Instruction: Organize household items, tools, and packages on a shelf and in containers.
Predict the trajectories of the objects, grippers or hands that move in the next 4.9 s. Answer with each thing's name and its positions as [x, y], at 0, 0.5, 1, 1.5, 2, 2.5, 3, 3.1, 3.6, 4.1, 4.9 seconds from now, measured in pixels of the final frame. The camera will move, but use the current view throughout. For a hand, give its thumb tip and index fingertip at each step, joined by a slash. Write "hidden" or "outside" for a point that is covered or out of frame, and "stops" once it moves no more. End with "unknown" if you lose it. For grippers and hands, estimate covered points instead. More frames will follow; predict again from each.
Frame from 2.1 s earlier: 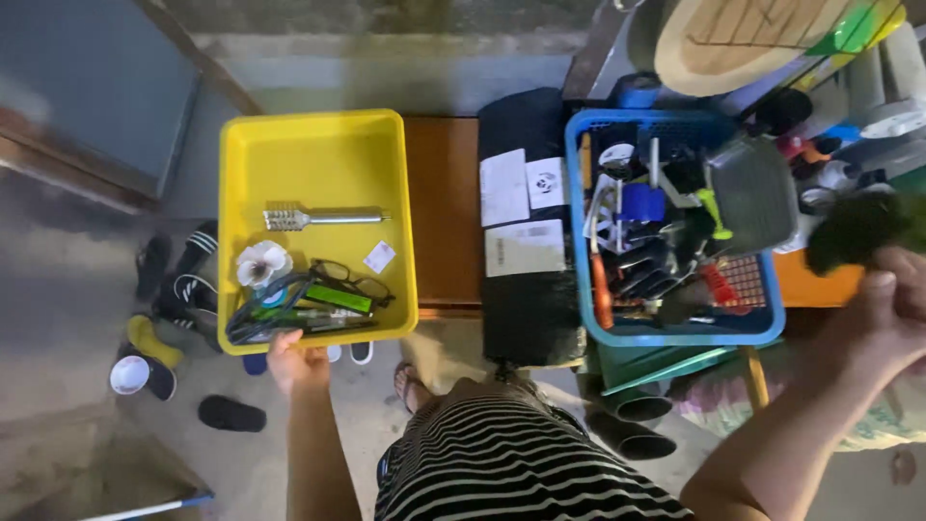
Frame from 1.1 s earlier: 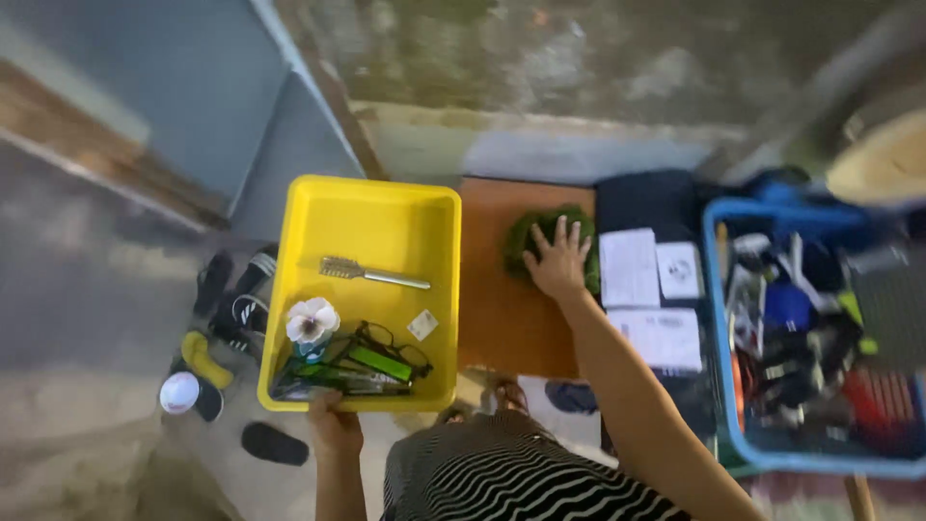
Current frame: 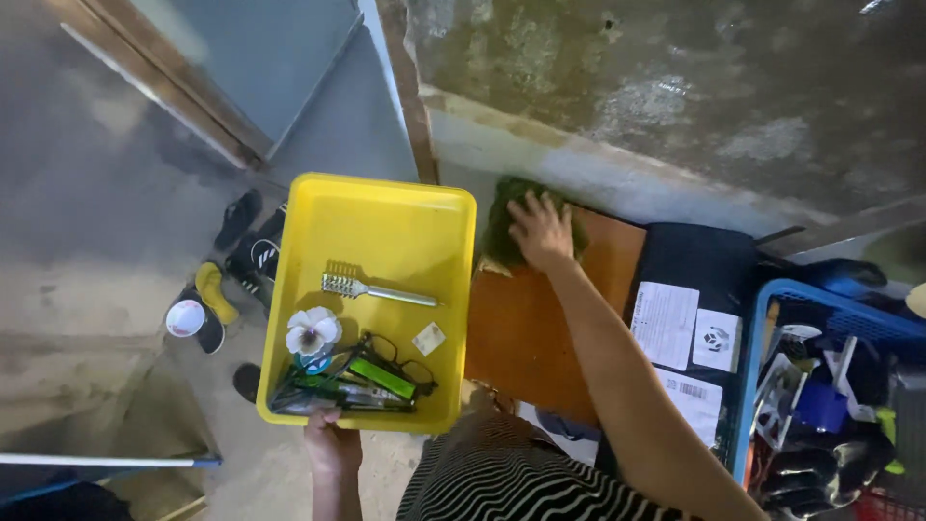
yellow plastic tray: [370, 301] [388, 321] [429, 308] [452, 341] [535, 335] [602, 405] stops
dark green cloth: [527, 224] [516, 310] [595, 338] [598, 416] [602, 509] outside outside outside outside outside outside
black wrapped package with white labels: [683, 359] [683, 359] [683, 359] [683, 359] [683, 359] [683, 359] [669, 371] [669, 362] [675, 382] [583, 357] [598, 369]
flat brown cardboard package: hidden hidden hidden hidden hidden hidden hidden hidden hidden [710, 442] [677, 401]
left hand: [335, 412]/[331, 392] [340, 402]/[340, 393] [363, 363]/[360, 361] [392, 372]/[393, 361] [468, 351]/[467, 349] [523, 389]/[483, 365] [634, 478]/[611, 456] [630, 472]/[604, 447] [637, 496]/[624, 466] [520, 513]/[517, 470] [530, 509]/[533, 465]
right hand: [509, 233]/[510, 205] [478, 323]/[468, 314] [586, 372]/[590, 350] [465, 423]/[460, 400] [633, 514]/[624, 494] outside outside outside outside outside [672, 504]/[667, 476]

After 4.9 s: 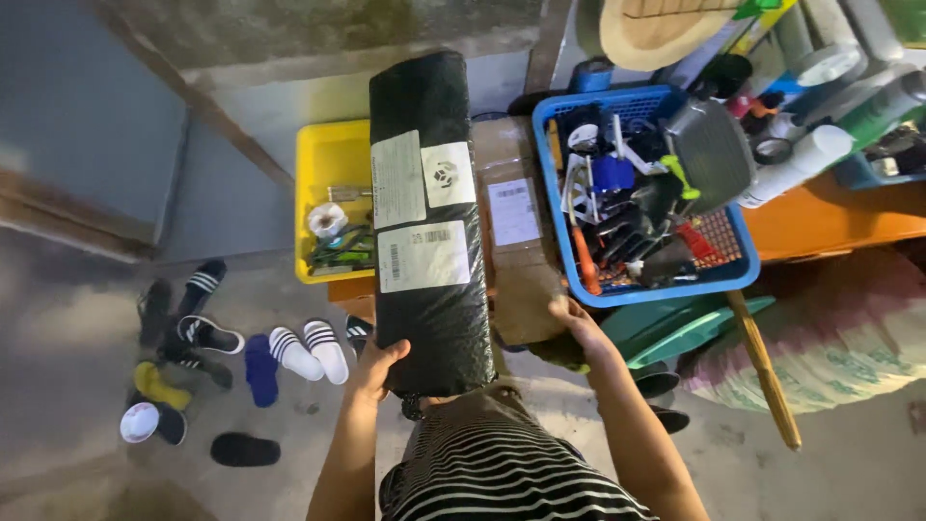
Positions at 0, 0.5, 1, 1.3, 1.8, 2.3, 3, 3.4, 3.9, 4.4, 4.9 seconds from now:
dark green cloth: [560, 352] [546, 397] [564, 383] [567, 381] [556, 405] [473, 367] [498, 220] [511, 146] [454, 135] [459, 219] [518, 259]
black wrapped package with white labels: [427, 224] [495, 238] [490, 248] [493, 251] [470, 259] [375, 240] [343, 238] stops
flat brown cardboard package: [517, 229] hidden hidden hidden hidden hidden [374, 183] [372, 169] [376, 178] stops
left hand: [405, 344]/[407, 321] [479, 338]/[473, 322] [472, 327]/[466, 316] [479, 318]/[475, 310] [455, 341]/[453, 324] [369, 322]/[367, 308] [332, 305]/[335, 298] [330, 301]/[339, 299] [305, 305]/[333, 306] [320, 296]/[341, 293] [328, 297]/[346, 297]
right hand: [550, 308]/[547, 295] [540, 349]/[532, 334] [548, 339]/[544, 322] [544, 349]/[532, 327] [527, 375]/[509, 344] [442, 340]/[438, 314] [459, 237]/[467, 210] [480, 150]/[498, 126] [445, 145]/[435, 124] [450, 239]/[437, 222] [504, 273]/[506, 263]

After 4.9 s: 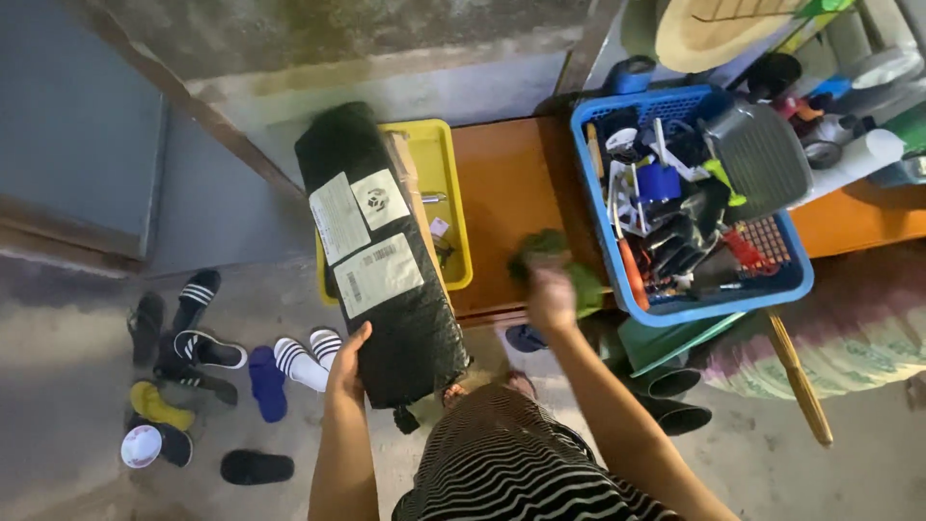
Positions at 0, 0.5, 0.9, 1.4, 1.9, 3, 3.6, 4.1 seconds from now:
dark green cloth: [556, 271] [549, 283] [597, 401] [613, 385] [592, 374] [651, 469] outside outside
black wrapped package with white labels: [378, 258] [399, 283] [474, 263] [530, 253] [521, 240] [540, 310] [529, 352] [525, 380]
flat brown cardboard package: [414, 195] [431, 216] [526, 177] hidden hidden hidden [613, 377] [611, 421]
left hand: [367, 325]/[384, 322] [408, 360]/[406, 342] [481, 366]/[474, 340] [525, 312]/[511, 296] [523, 296]/[505, 285] [546, 385]/[526, 367] [511, 423]/[526, 413] [506, 456]/[518, 443]
right hand: [542, 285]/[543, 275] [555, 305]/[540, 281] [583, 347]/[558, 333] [616, 336]/[592, 326] [594, 326]/[579, 317] [632, 440]/[598, 401] outside/[599, 465] outside/[584, 503]

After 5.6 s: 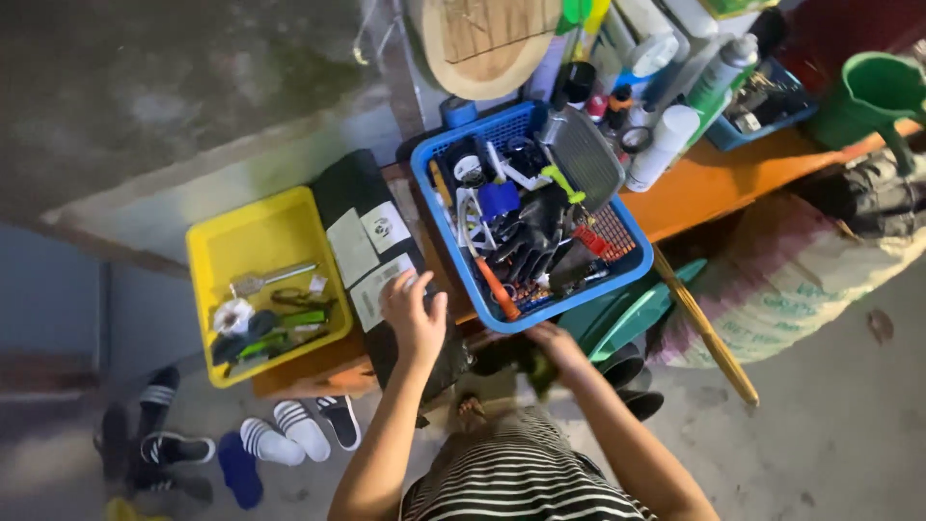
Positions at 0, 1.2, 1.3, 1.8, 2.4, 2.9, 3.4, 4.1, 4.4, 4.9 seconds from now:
dark green cloth: [530, 365] [647, 275] [649, 276] [703, 253] [762, 248] [692, 255] [585, 267] [547, 266] [587, 276] [634, 252]
black glove: [531, 234] [498, 195] [486, 205] [673, 226] [736, 214] [705, 180] [526, 264] [248, 274] [272, 236] [284, 230]
left hand: [443, 295]/[427, 275] [518, 190]/[509, 179] [509, 199]/[498, 191] [687, 216]/[681, 197] [665, 193]/[644, 199] [610, 229]/[586, 176] [510, 264]/[501, 249] [279, 283]/[239, 261] [324, 250]/[300, 231] [468, 232]/[456, 207]
right hand: [529, 327]/[520, 321] [631, 235]/[639, 234] [631, 235]/[637, 237] [681, 233]/[681, 206] [761, 213]/[760, 209] [721, 177]/[720, 170] [556, 261]/[549, 244] [535, 239]/[532, 227] [569, 236]/[570, 228] [636, 214]/[646, 209]

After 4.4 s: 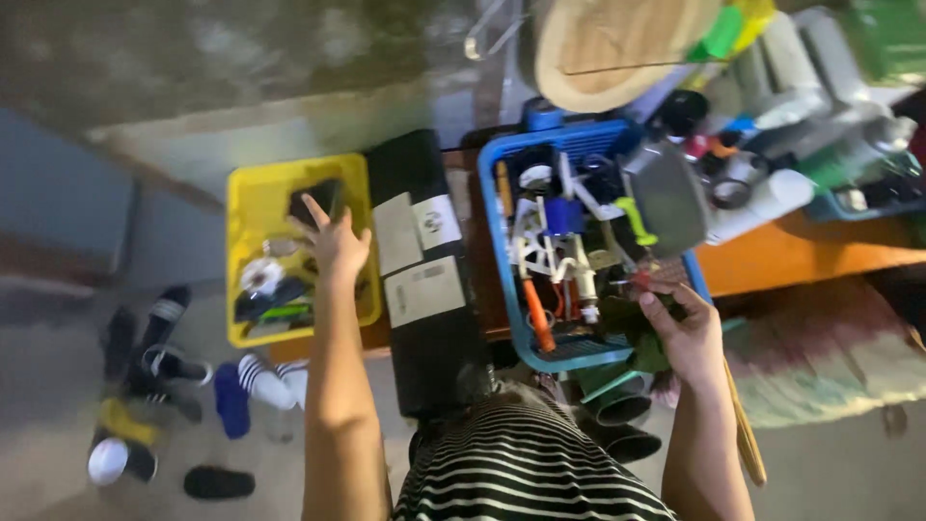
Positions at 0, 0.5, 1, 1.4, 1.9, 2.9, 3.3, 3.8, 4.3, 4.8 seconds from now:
dark green cloth: [651, 347] [708, 321] [714, 323] hidden hidden hidden hidden [790, 323] stops
blue and white fill valve: [563, 216] [563, 216] [565, 218] [558, 214] [551, 224] [565, 235] stops
white switch plate: hidden hidden hidden hidden hidden [569, 191] [586, 155] [582, 163] stops
red-handled brush: [639, 289] [639, 289] [639, 289] [639, 289] [639, 289] [639, 289] [639, 289] [645, 284] [675, 289] [681, 288]
left hand: [367, 233]/[347, 207] [527, 256]/[521, 227] [566, 243]/[566, 191] [559, 244]/[561, 186] [544, 249]/[546, 195] [586, 193]/[587, 179] [594, 170]/[594, 151] [576, 284]/[576, 261] [591, 278]/[585, 268] [633, 323]/[635, 313]
right hand: [642, 298]/[644, 288] [715, 284]/[726, 279] [687, 292]/[699, 285] [688, 292]/[701, 288] [690, 293]/[703, 287] [688, 292]/[702, 285] [689, 292]/[703, 284] [670, 296]/[689, 278] [691, 305]/[703, 296] [686, 295]/[708, 291]

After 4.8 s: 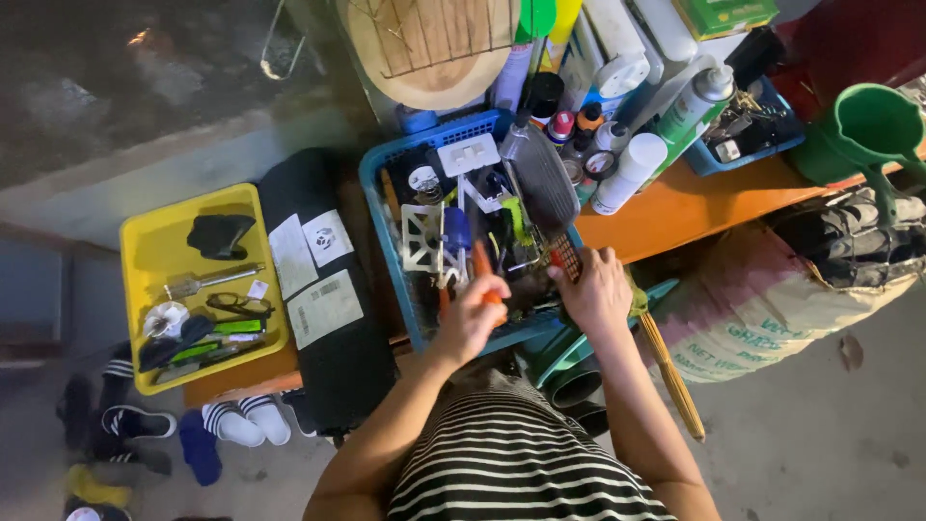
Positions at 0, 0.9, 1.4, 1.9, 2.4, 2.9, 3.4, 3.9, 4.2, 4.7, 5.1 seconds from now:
dark green cloth: [637, 294] [624, 334] [611, 317] [622, 274] [634, 222] [399, 320] [383, 340] [399, 350] [396, 346] [409, 349] [424, 361]
curved tool with orange handle: [480, 260] [589, 254] [547, 255] [525, 267] stops
gray paint tray: [541, 174] [541, 174] [541, 174] [542, 171] [535, 170] [316, 253] [167, 240] [204, 241] [184, 233] [182, 248] [182, 248]
red-handled brush: [558, 262] [558, 274] [558, 274] [558, 274] [557, 269] [364, 371] [261, 288] [283, 275] [272, 260] [273, 257] [313, 255]
left hand: [502, 305]/[504, 295] [511, 223]/[517, 225] [507, 268]/[513, 261] [458, 272]/[457, 252] [408, 289]/[404, 276] [308, 316]/[310, 278] [183, 259]/[176, 262] [245, 250]/[234, 253] [234, 252]/[241, 250] [239, 234]/[251, 234] [288, 240]/[310, 227]
right hand: [557, 269]/[578, 262] [595, 276]/[597, 274] [562, 271]/[564, 269] [554, 209]/[579, 205] [561, 207]/[586, 221] [388, 262]/[404, 269] [381, 278]/[380, 273] [405, 289]/[406, 286] [398, 293]/[397, 286] [407, 294]/[407, 288] [419, 301]/[415, 294]

